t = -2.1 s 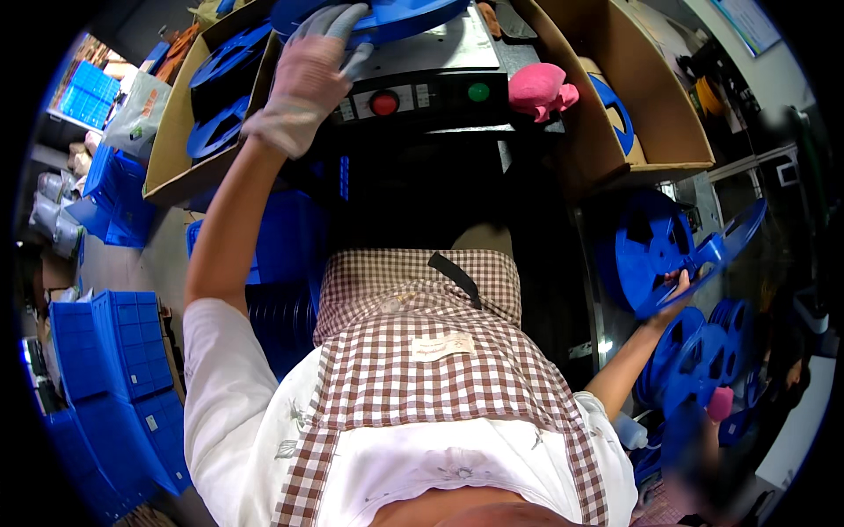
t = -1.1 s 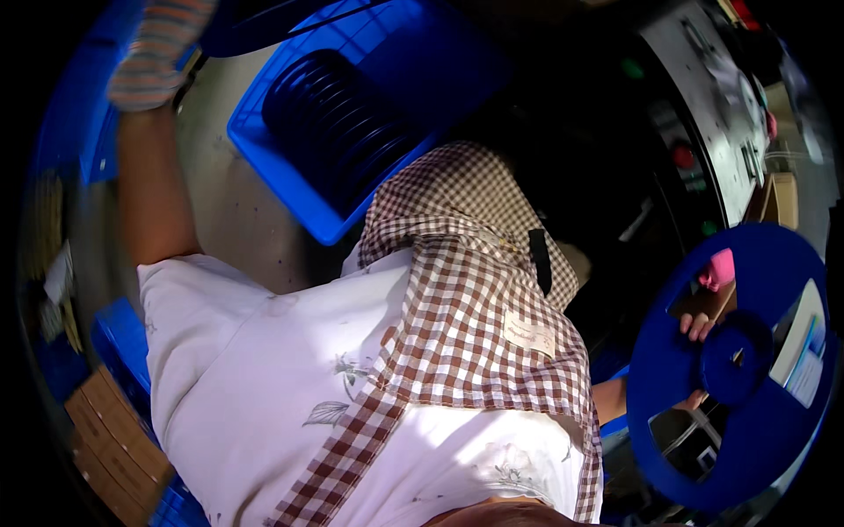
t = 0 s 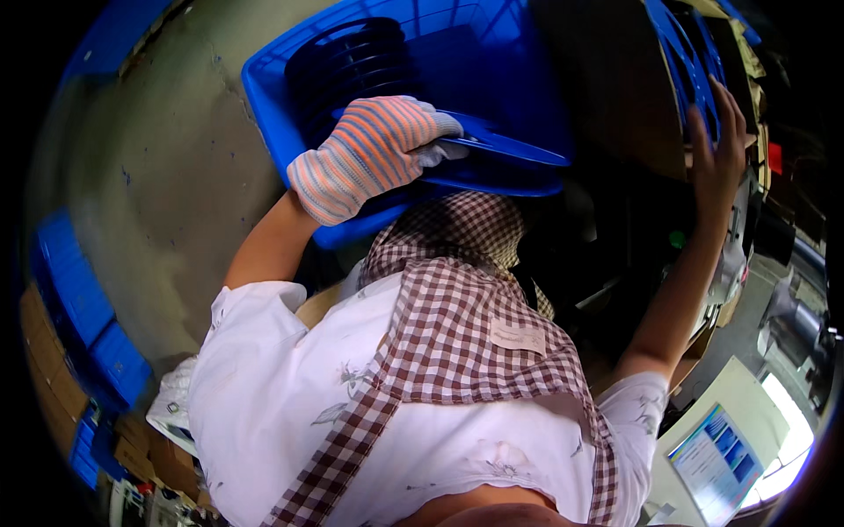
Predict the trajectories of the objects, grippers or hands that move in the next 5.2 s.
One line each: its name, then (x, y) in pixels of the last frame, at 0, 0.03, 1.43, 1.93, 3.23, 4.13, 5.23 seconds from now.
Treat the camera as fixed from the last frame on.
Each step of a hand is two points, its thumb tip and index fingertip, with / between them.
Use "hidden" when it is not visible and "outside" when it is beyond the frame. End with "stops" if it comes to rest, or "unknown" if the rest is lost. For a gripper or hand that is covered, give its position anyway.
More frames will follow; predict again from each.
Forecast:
blue plastic reel: (455, 155) (458, 157) (401, 195) (394, 194) (410, 187) stops
blue plastic reel half: (686, 72) (685, 68) hidden hidden hidden (711, 88) (626, 331)
left hand: (436, 154)/(460, 132) (434, 157)/(459, 135) (400, 180)/(389, 164) (366, 182)/(366, 170) (366, 184)/(361, 168) (433, 97)/(450, 91) (575, 22)/(590, 20)
right hand: (673, 114)/(690, 85) (654, 124)/(674, 80) (458, 208)/(449, 189) (439, 200)/(430, 178) (536, 210)/(532, 185) (730, 84)/(707, 64) (601, 374)/(609, 324)

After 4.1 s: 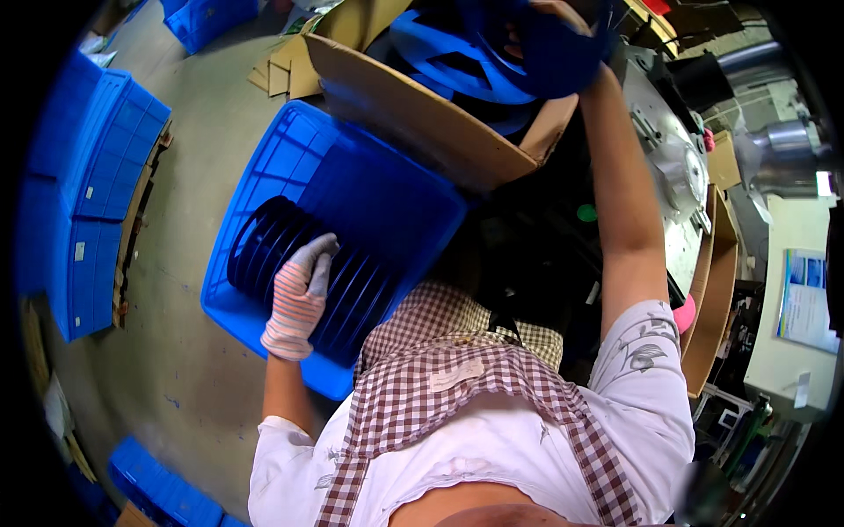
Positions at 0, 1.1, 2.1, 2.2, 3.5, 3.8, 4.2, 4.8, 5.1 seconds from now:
blue plastic reel half: (541, 33) (588, 331) (530, 335) (532, 334) (492, 300) (503, 336) (497, 325) (516, 323) (520, 323)
blue plastic reel half: (455, 59) (465, 35) (538, 301) (538, 299) (441, 263) (439, 274) (452, 280) (464, 262) (467, 263)
left hand: (324, 255)/(332, 240) (404, 58)/(414, 44) (438, 301)/(467, 294) (451, 304)/(474, 282) (430, 281)/(441, 226) (447, 294)/(456, 241) (472, 285)/(470, 222) (465, 266)/(476, 237) (482, 273)/(488, 256)
right hand: (553, 14)/(522, 11) (594, 363)/(573, 326) (557, 318)/(514, 287) (555, 320)/(511, 288) (507, 268)/(523, 251) (492, 298)/(505, 254) (495, 292)/(521, 248) stops

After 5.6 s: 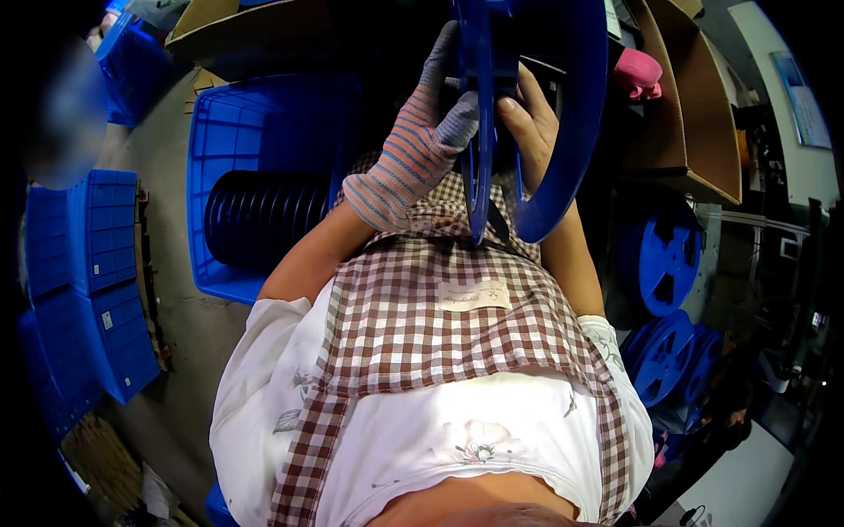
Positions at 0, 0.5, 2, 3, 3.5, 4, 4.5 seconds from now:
blue plastic reel half: (547, 86) (535, 26) outside outside outside (249, 44) (161, 166)
blue plastic reel half: (480, 86) (488, 41) outside outside outside (254, 54) (161, 180)
blue plastic reel half: (669, 261) (669, 261) (669, 261) (649, 272) (711, 284) (752, 261) (728, 193)
left hand: (484, 115)/(444, 31) (438, 83)/(456, 66) (341, 51)/(329, 15) outside outside unknown
right hand: (499, 101)/(502, 56) (566, 89)/(572, 15) (598, 86)/(644, 48) (642, 262)/(673, 282) (692, 290)/(703, 297) (735, 295)/(730, 229) (722, 231)/(703, 177)

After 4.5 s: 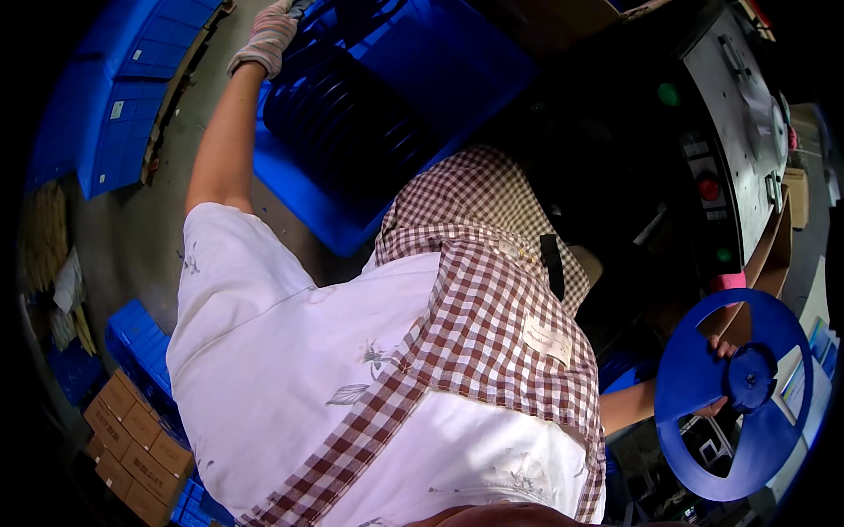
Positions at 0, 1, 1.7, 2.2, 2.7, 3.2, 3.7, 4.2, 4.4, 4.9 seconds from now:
blue plastic reel half: (336, 24) (374, 39) stops
blue plastic reel half: (332, 36) (362, 33) stops
blue plastic reel half: (745, 382) (764, 388) (737, 446) (788, 382) (732, 439) (780, 382) (778, 363) (778, 357) (773, 338) (772, 314)
blue plastic reel half: hidden outside hidden hidden (744, 320) (734, 152) (762, 246) (709, 190) (680, 150) (707, 167)
left hand: (303, 6)/outside outside outside outside (643, 267)/(704, 219) (694, 196)/(699, 114) (713, 246)/(729, 122) (685, 194)/(701, 142) (667, 181)/(679, 156) (689, 195)/(699, 162)
right hand: (722, 405)/(737, 357) (725, 411)/(747, 360) (707, 461)/(724, 421) (735, 405)/(753, 331) (738, 342)/(741, 265) (741, 272)/(772, 227) (732, 289)/(725, 212) (731, 251)/(752, 202) (727, 247)/(746, 195) (724, 241)/(742, 189)

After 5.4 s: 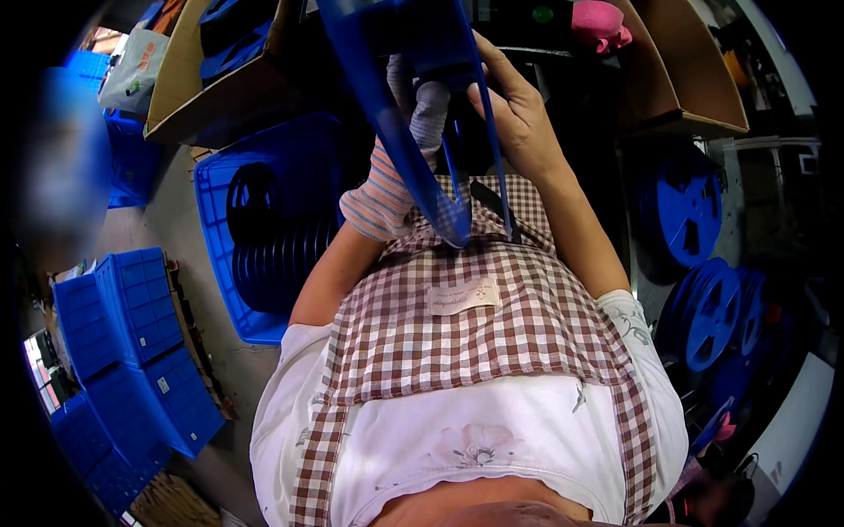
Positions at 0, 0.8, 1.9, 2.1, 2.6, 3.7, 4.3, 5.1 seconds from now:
blue plastic reel half: (477, 86) outside outside outside outside outside outside (187, 239)
blue plastic reel half: (389, 92) outside outside outside outside outside outside (193, 256)
blue plastic reel half: (688, 215) (688, 215) (688, 215) (688, 215) (688, 215) (695, 223) (710, 258) (590, 140)
left hand: (438, 102)/(429, 66) outside (341, 40)/(302, 17) (341, 37)/(297, 14) (334, 20)/outside outside outside (143, 246)/(138, 235)
right hand: (465, 93)/(466, 33) outside (585, 30)/outside (581, 31)/outside (539, 389)/(464, 437) (699, 218)/(713, 231) (748, 218)/(726, 155) (739, 137)/(658, 91)

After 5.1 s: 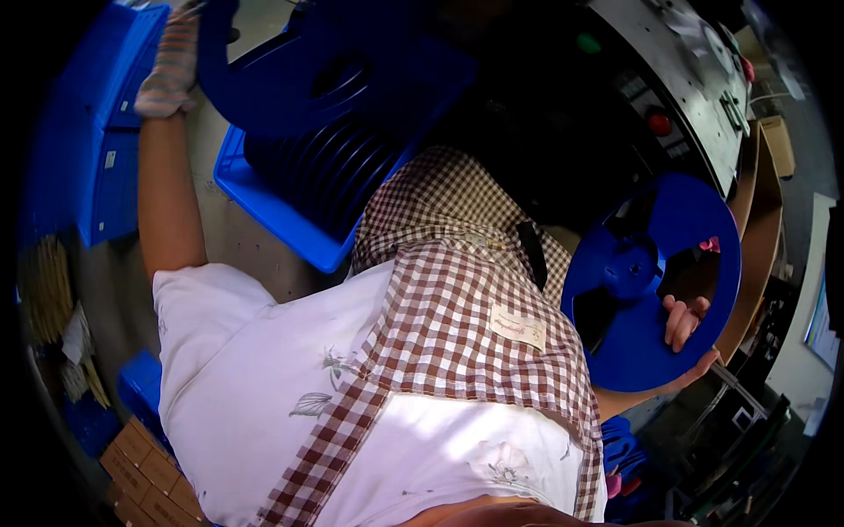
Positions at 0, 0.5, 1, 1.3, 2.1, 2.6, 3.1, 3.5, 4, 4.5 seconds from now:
blue plastic reel half: (301, 53) (297, 69) (312, 66) (343, 78) stops
blue plastic reel half: (290, 72) (293, 80) (304, 75) (331, 75) stops
blue plastic reel half: (640, 273) (667, 289) (668, 278) (629, 262) (498, 276) (610, 318) (639, 214) (632, 272) (617, 180) (628, 191)
blue plastic reel half: hidden hidden hidden hidden hidden outside (692, 186) (671, 257) (573, 114) (565, 129)
left hand: (238, 17)/(242, 1) (280, 24)/(289, 18) (298, 34)/(300, 26) (540, 163)/(533, 47) outside outside (597, 270)/(668, 250) (625, 239)/(674, 185) (615, 186)/(617, 110) (602, 193)/(612, 114)
right hand: (714, 355)/(703, 299) (729, 391)/(723, 325) (729, 415)/(728, 336) (668, 396)/(642, 312) (535, 317)/(524, 280) (625, 373)/(612, 310) (662, 259)/(637, 188) (676, 276)/(664, 199) (650, 225)/(687, 178) (642, 202)/(670, 165)

